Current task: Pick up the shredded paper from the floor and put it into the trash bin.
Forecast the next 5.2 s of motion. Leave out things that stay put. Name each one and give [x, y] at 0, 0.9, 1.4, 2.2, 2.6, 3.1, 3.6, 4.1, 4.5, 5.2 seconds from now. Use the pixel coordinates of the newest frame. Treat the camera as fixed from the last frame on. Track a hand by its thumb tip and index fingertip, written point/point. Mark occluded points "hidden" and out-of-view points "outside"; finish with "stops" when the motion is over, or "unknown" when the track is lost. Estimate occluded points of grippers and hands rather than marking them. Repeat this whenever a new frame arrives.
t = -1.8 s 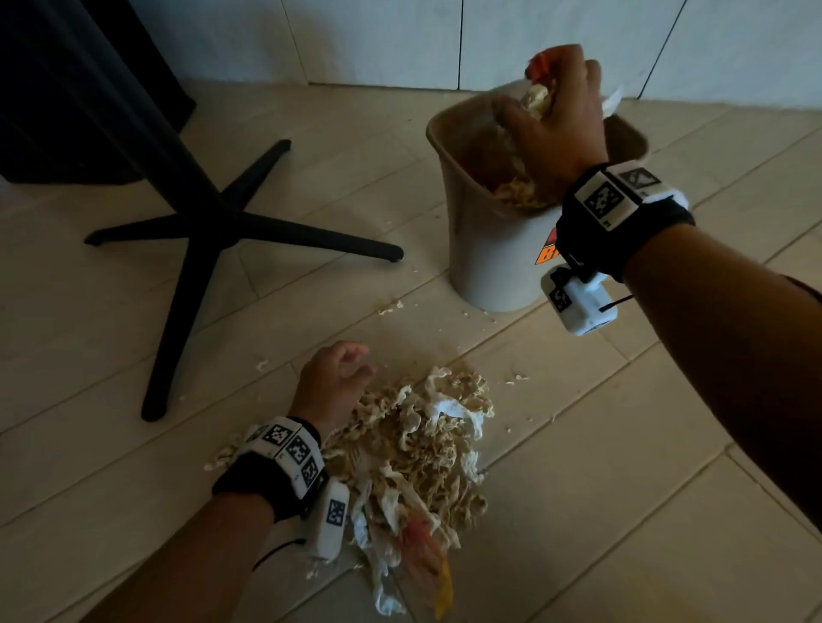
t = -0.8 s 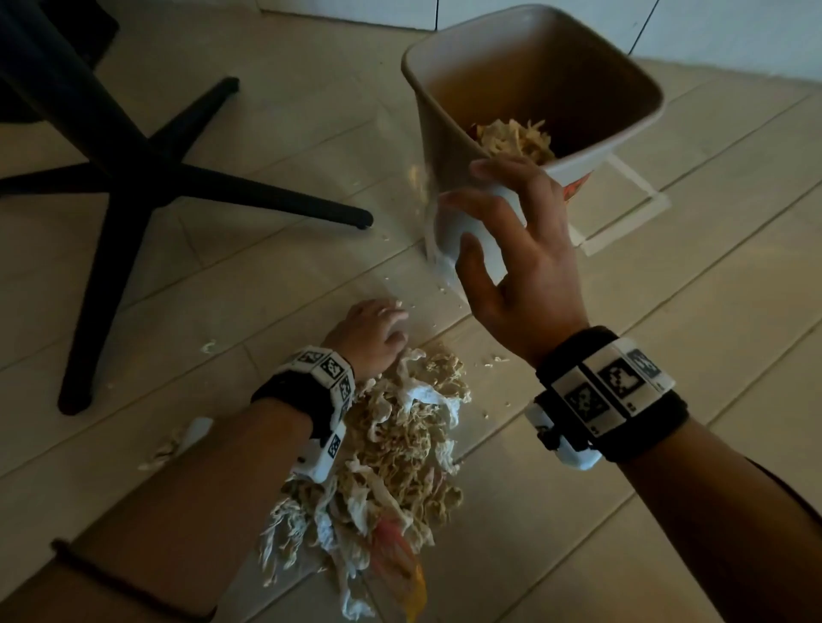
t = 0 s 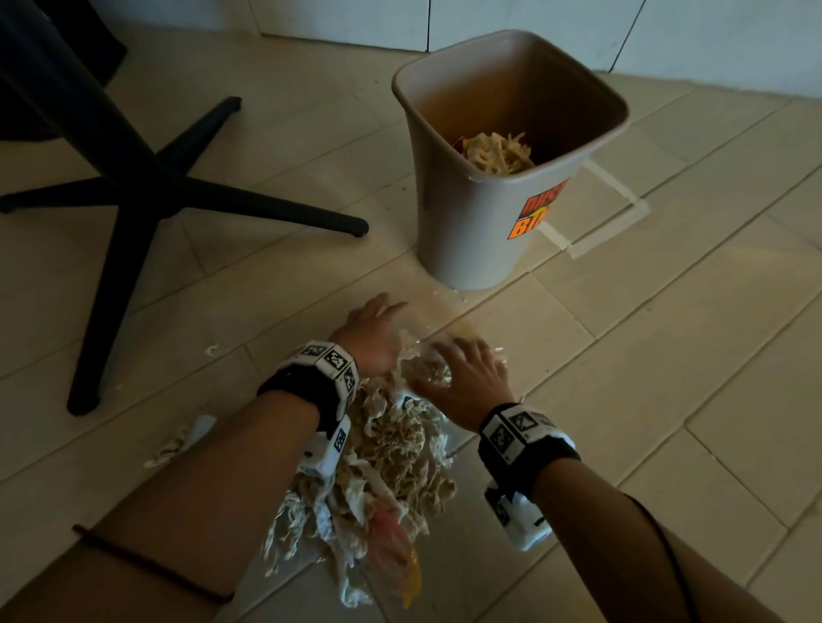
clump of tan shredded paper: [408, 405] [397, 443] [415, 432] [380, 448] [390, 413] [410, 390] [443, 355] [502, 51] [552, 20] [479, 116]
left hand: [391, 350]/[406, 306] [401, 417]/[412, 398] [380, 411]/[402, 355] [336, 445]/[347, 433] [373, 408]/[395, 384] [414, 413]/[397, 331] [409, 431]/[400, 396] [381, 418]/[381, 397] [380, 415]/[382, 396] [361, 420]/[363, 402]
right hand: [407, 379]/[430, 341] [388, 423]/[377, 410] [433, 390]/[420, 389] [424, 423]/[402, 421] [384, 378]/[356, 405] [383, 395]/[372, 386] [440, 337]/[448, 325] [511, 13]/outside outside [462, 123]/[483, 98]

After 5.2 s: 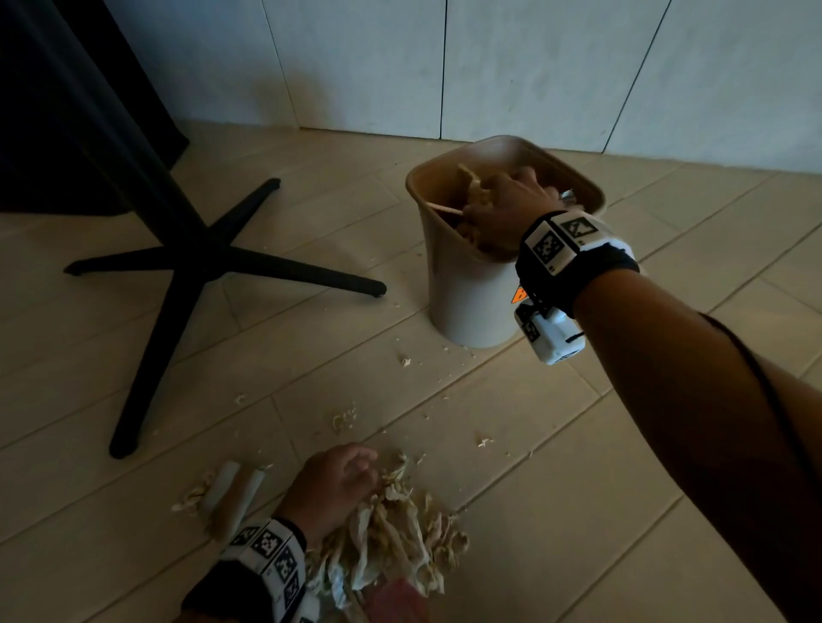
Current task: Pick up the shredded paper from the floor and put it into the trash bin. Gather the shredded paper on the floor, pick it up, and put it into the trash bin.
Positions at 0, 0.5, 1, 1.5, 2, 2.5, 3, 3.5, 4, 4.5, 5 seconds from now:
clump of tan shredded paper: [480, 203] [497, 239] stops
bunch of white and tan paper strips: [392, 537] [392, 537] [392, 537] [392, 537] [392, 537] [372, 563] [381, 528] [381, 489] [419, 473] [421, 469] [464, 333]
red and yellow wrapper: [396, 602] [396, 602] [396, 602] [396, 602] [396, 602] [396, 602] [396, 602] [380, 599] [388, 580] stops
cardboard tube scrap: [232, 498] [232, 498] [232, 498] [232, 498] [271, 502] hidden hidden hidden hidden hidden hidden
left hand: [375, 469]/[377, 452] [263, 430]/[254, 406] [329, 424]/[307, 389] [332, 469]/[336, 447] [315, 494]/[278, 467] outside/[361, 499] [374, 543]/[390, 502] [389, 482]/[369, 473] [399, 479]/[406, 419] [400, 472]/[386, 430] [397, 469]/[392, 453]
right hand: [466, 210]/[484, 189] [407, 222]/[400, 187] [399, 371]/[388, 338] [407, 449]/[383, 428] [409, 467]/[421, 449] [382, 606]/[384, 494] [388, 539]/[379, 524] [373, 470]/[360, 482] [414, 448]/[397, 467] [390, 467]/[392, 456] [442, 339]/[440, 333]

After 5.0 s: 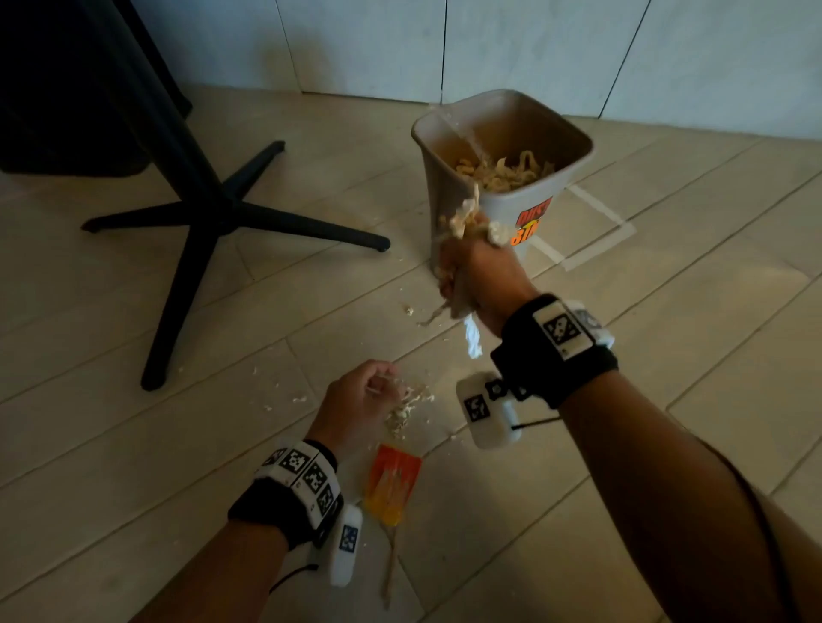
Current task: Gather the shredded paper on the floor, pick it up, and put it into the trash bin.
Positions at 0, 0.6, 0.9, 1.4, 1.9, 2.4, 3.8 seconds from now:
bunch of white and tan paper strips: [465, 251] [534, 55] [509, 117] [474, 174] stops
red and yellow wrapper: [392, 484] [392, 484] [392, 484] [392, 484] [392, 484] [400, 484] [379, 447]
small paper crumbs: [408, 409] [408, 409] [408, 409] [408, 409] [408, 409] [390, 424] [388, 431]
left hand: [404, 382]/[400, 372] [394, 391]/[398, 384] [391, 390]/[393, 386] [400, 350]/[394, 324] [420, 361]/[428, 337] [414, 525]/[411, 426] [372, 464]/[369, 452]
right hand: [445, 263]/[444, 255] [513, 51]/[516, 41] [471, 103]/[502, 90] [444, 132]/[461, 106] [456, 346]/[465, 326] [436, 439]/[429, 415] [416, 412]/[404, 427]

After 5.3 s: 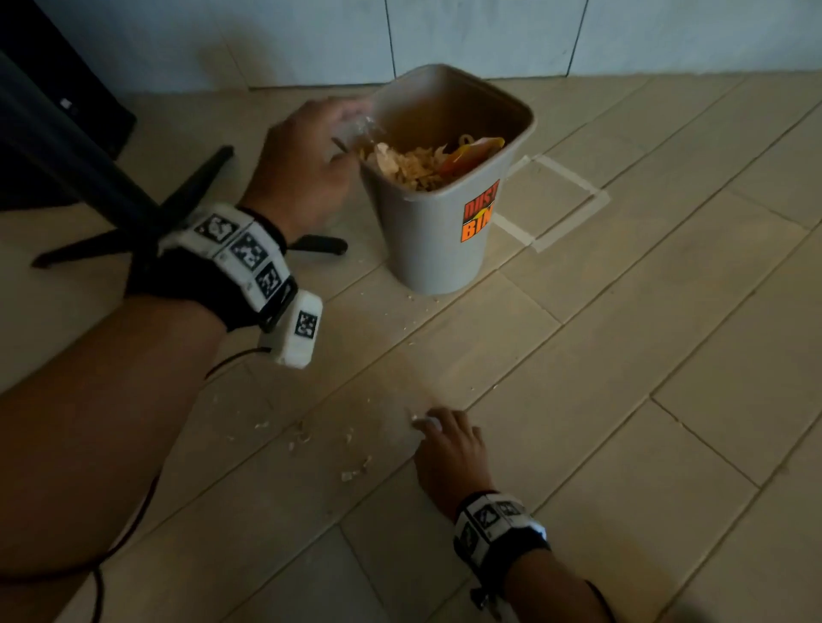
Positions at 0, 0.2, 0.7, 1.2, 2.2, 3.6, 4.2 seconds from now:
left hand: [349, 151]/[370, 99] [287, 307]/[292, 267] [289, 435]/[278, 403] [347, 381]/[353, 350] [364, 336]/[375, 316] [270, 424]/[262, 396] [342, 487]/[345, 439]
right hand: [421, 475]/[416, 444] [443, 406]/[448, 373] [419, 413]/[433, 381] [431, 386]/[432, 358] [440, 364]/[421, 341] [426, 422]/[435, 385] [383, 468]/[381, 429]

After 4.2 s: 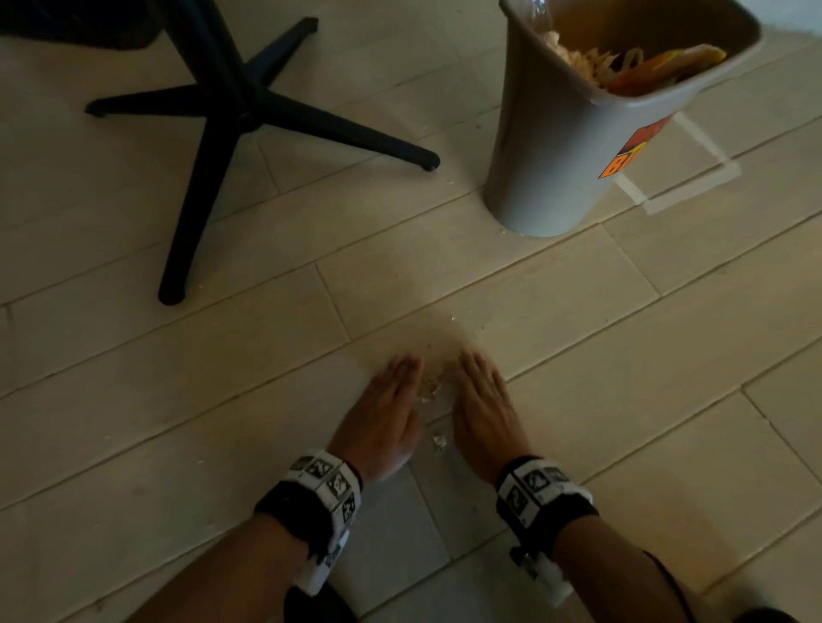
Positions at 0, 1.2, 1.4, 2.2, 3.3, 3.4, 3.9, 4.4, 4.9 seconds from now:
small paper crumbs: [430, 389] [439, 415] [431, 407] [439, 404] [433, 421] [435, 420] [435, 415] [438, 416] [460, 413]
left hand: [418, 408]/[419, 363] [436, 434]/[433, 384] [377, 405]/[377, 376] [428, 402]/[441, 384] [390, 418]/[403, 408] [413, 421]/[422, 408] [438, 445]/[427, 386] [450, 441]/[444, 390] [460, 450]/[479, 405]
right hand: [458, 399]/[455, 361] [451, 425]/[442, 402] [473, 406]/[464, 369] [460, 394]/[448, 366] [455, 436]/[451, 404] [443, 452]/[444, 404] [437, 435]/[447, 394] [473, 411]/[457, 395] [493, 397]/[474, 386]

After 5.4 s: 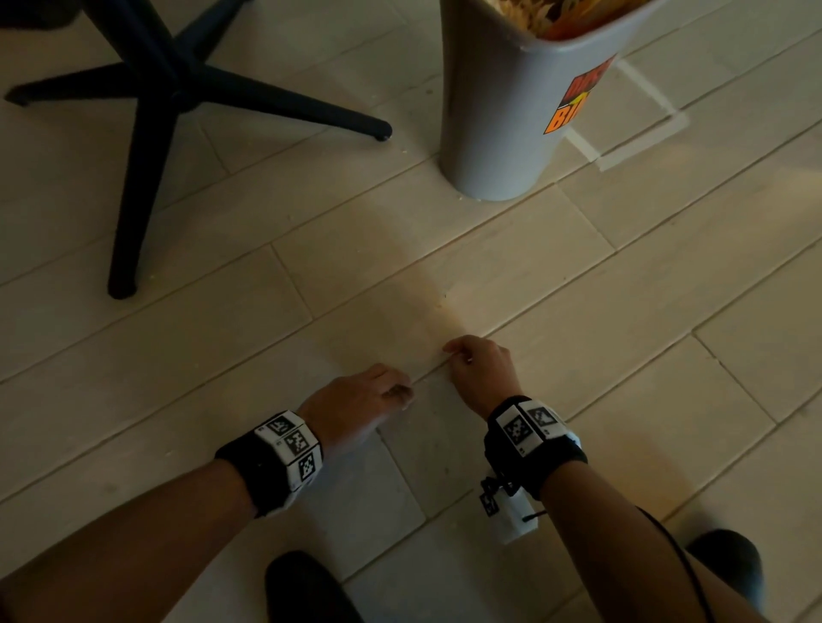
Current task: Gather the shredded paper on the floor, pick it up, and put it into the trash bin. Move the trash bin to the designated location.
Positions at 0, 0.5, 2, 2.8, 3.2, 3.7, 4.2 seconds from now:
left hand: [374, 422]/[406, 403] [396, 387]/[405, 388] [499, 43]/[513, 29] unknown
right hand: [464, 360]/[444, 351] [456, 364]/[441, 358] [537, 231]/[545, 214] unknown

